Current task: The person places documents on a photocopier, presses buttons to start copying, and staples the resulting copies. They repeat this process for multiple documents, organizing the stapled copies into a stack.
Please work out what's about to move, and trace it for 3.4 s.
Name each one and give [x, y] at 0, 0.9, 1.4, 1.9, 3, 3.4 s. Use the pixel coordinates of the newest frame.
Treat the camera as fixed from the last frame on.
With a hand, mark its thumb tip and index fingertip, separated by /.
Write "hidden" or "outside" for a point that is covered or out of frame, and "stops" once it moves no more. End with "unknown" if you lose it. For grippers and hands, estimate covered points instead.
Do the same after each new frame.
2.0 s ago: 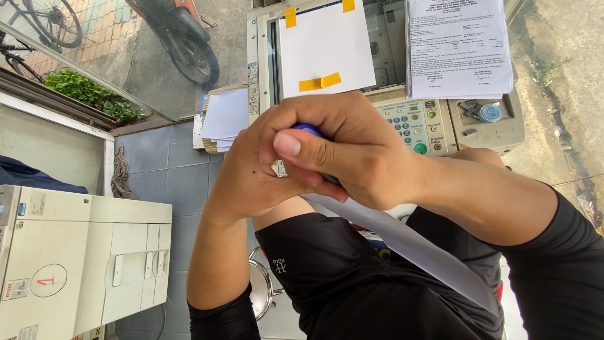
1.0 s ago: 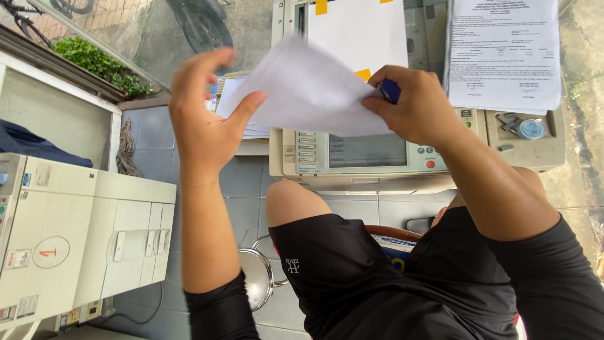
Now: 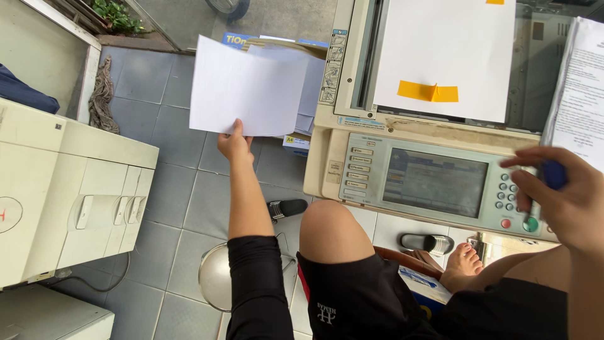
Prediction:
blue stapler: [548, 181] outside outside outside outside outside
stapled white sheets: [247, 90] [309, 69] [334, 94] stops
white cover sheet with yellow tape: [445, 52] [445, 52] [445, 52] [445, 52] [457, 54] [467, 34]
printed contract page: [580, 94] [580, 94] [580, 94] [596, 111] outside [603, 140]
left hand: [236, 116]/[232, 115] [297, 78]/[277, 66] outside outside [538, 118]/[527, 93] [540, 77]/[539, 61]
right hand: [520, 176]/[525, 158] outside outside outside outside outside

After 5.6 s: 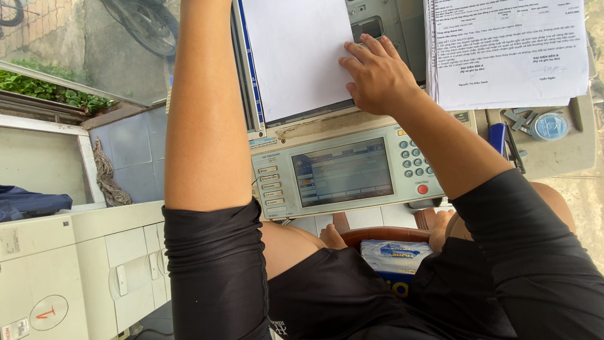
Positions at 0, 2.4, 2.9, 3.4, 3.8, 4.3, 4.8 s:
white cover sheet with yellow tape: hidden hidden hidden [304, 3] [308, 40] [306, 53] [310, 55]
printed contract page: [297, 52] [304, 59] [300, 55] [305, 61] [333, 101] hidden hidden
right hand: [350, 85]/[343, 58] [348, 134]/[349, 101] [347, 133]/[349, 100] [347, 131]/[347, 100] [346, 134]/[350, 101] [384, 141]/[390, 122] [446, 184]/[468, 166]

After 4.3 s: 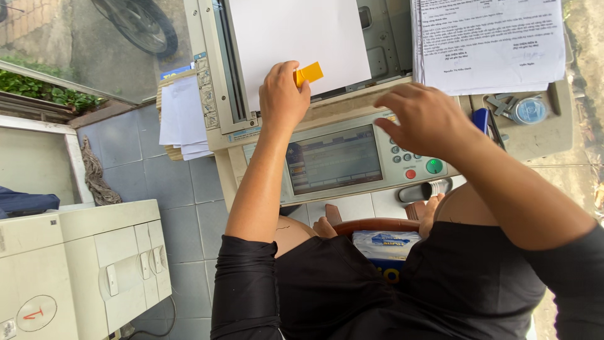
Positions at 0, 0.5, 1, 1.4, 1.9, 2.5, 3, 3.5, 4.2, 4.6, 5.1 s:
white cover sheet with yellow tape: [298, 40] [296, 40] [297, 41] [299, 39] [298, 38] [296, 36] [297, 34] [294, 10] outside [295, 25] [284, 42]
printed contract page: hidden hidden hidden hidden hidden hidden hidden hidden [299, 39] [314, 84] [177, 132]
left hand: [304, 84]/[296, 66] [306, 83]/[297, 65] [306, 85]/[296, 66] [306, 85]/[297, 66] [306, 86]/[297, 68] [306, 84]/[297, 65] [302, 83]/[299, 70] [280, 36]/[282, 38] [262, 8]/[268, 6] [304, 90]/[281, 66] [128, 171]/[120, 161]
right hand: [374, 123]/[379, 105] [432, 164]/[452, 147] [439, 173]/[450, 155] [434, 164]/[450, 153] [430, 155]/[452, 149] [430, 149]/[450, 145] [427, 147]/[450, 145] [401, 109]/[409, 94] [349, 25]/[336, 53] [326, 78]/[320, 82] [310, 162]/[302, 164]

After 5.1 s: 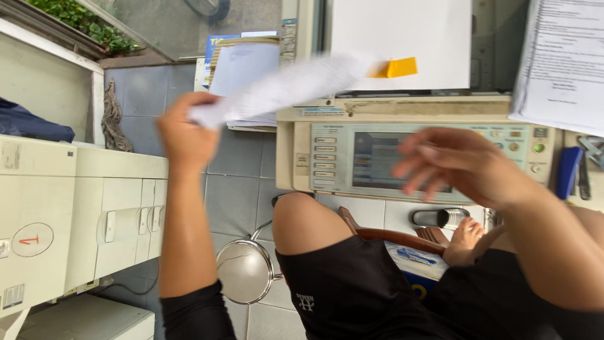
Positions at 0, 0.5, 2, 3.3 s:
white cover sheet with yellow tape: [401, 33] [401, 33] [401, 33] outside
printed contract page: [283, 87] [171, 55] [225, 81] [225, 81]
printed contract page: [568, 59] [568, 59] [594, 72] [592, 100]
left hand: [215, 114]/[212, 101] [131, 86]/[126, 75] [298, 44]/[294, 32] outside
right hand: [427, 151]/[407, 153] [542, 166]/[526, 172] outside outside

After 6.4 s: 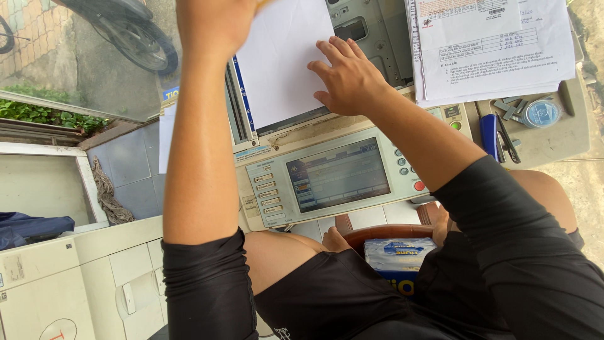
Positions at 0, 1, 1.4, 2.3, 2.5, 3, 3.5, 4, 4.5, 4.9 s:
white cover sheet with yellow tape: [264, 4] [295, 42] [294, 32] [296, 38] [295, 38] [295, 37] [294, 31] outside [287, 4] [283, 43]
printed contract page: [285, 64] hidden hidden hidden hidden hidden hidden [297, 39] [294, 78] [318, 106]
left hand: outside [311, 98]/[291, 80] [312, 96]/[291, 78] [310, 95]/[292, 79] [306, 94]/[292, 80] [301, 98]/[293, 81] [292, 84]/[287, 71] [262, 36]/[257, 22] [268, 45]/[265, 33] [308, 156]/[285, 116]
right hand: [315, 94]/[310, 62] [447, 178]/[463, 163] [447, 175]/[465, 164] [440, 165]/[466, 163] [440, 165]/[465, 163] [443, 164]/[468, 165] [430, 141]/[447, 125] [365, 19]/[340, 50] [324, 50]/[320, 72] [323, 102]/[314, 109]

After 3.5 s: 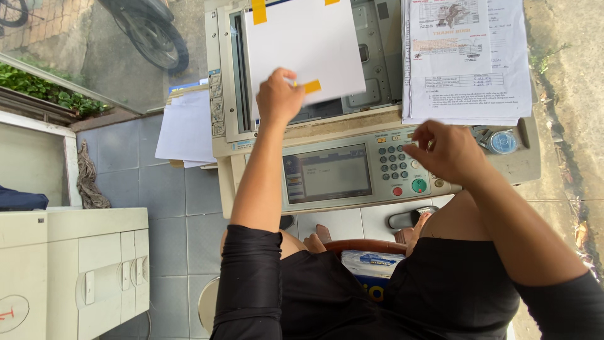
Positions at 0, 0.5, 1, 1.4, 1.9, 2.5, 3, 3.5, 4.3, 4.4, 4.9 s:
white cover sheet with yellow tape: [305, 49] [305, 20] [303, 26] [294, 56] stops
printed contract page: hidden [308, 52] [300, 83] [317, 106] [175, 147] [115, 116] [177, 122] [172, 132] stops
invoice with red letterhead: [450, 30] [450, 30] [450, 30] [450, 30] [450, 30] [450, 30] [450, 30] [450, 30] [443, 35] [436, 39] [444, 33]
left hand: [297, 88]/[294, 78] [280, 44]/[278, 33] [283, 52]/[283, 43] [305, 139]/[291, 106] [99, 178]/[94, 175] [102, 144]/[97, 140] [201, 124]/[191, 118] [209, 94]/[200, 89] [426, 62]/[401, 38] [422, 67]/[401, 46] [427, 41]/[420, 23]
right hand: [403, 149]/[418, 138] [363, 45]/[341, 68] [328, 64]/[322, 83] [322, 102]/[314, 107] [318, 181]/[313, 181] [430, 193]/[420, 193] [411, 212]/[408, 207] [311, 306]/[297, 306] [483, 318]/[559, 261] [480, 315]/[558, 267] [488, 314]/[560, 264]

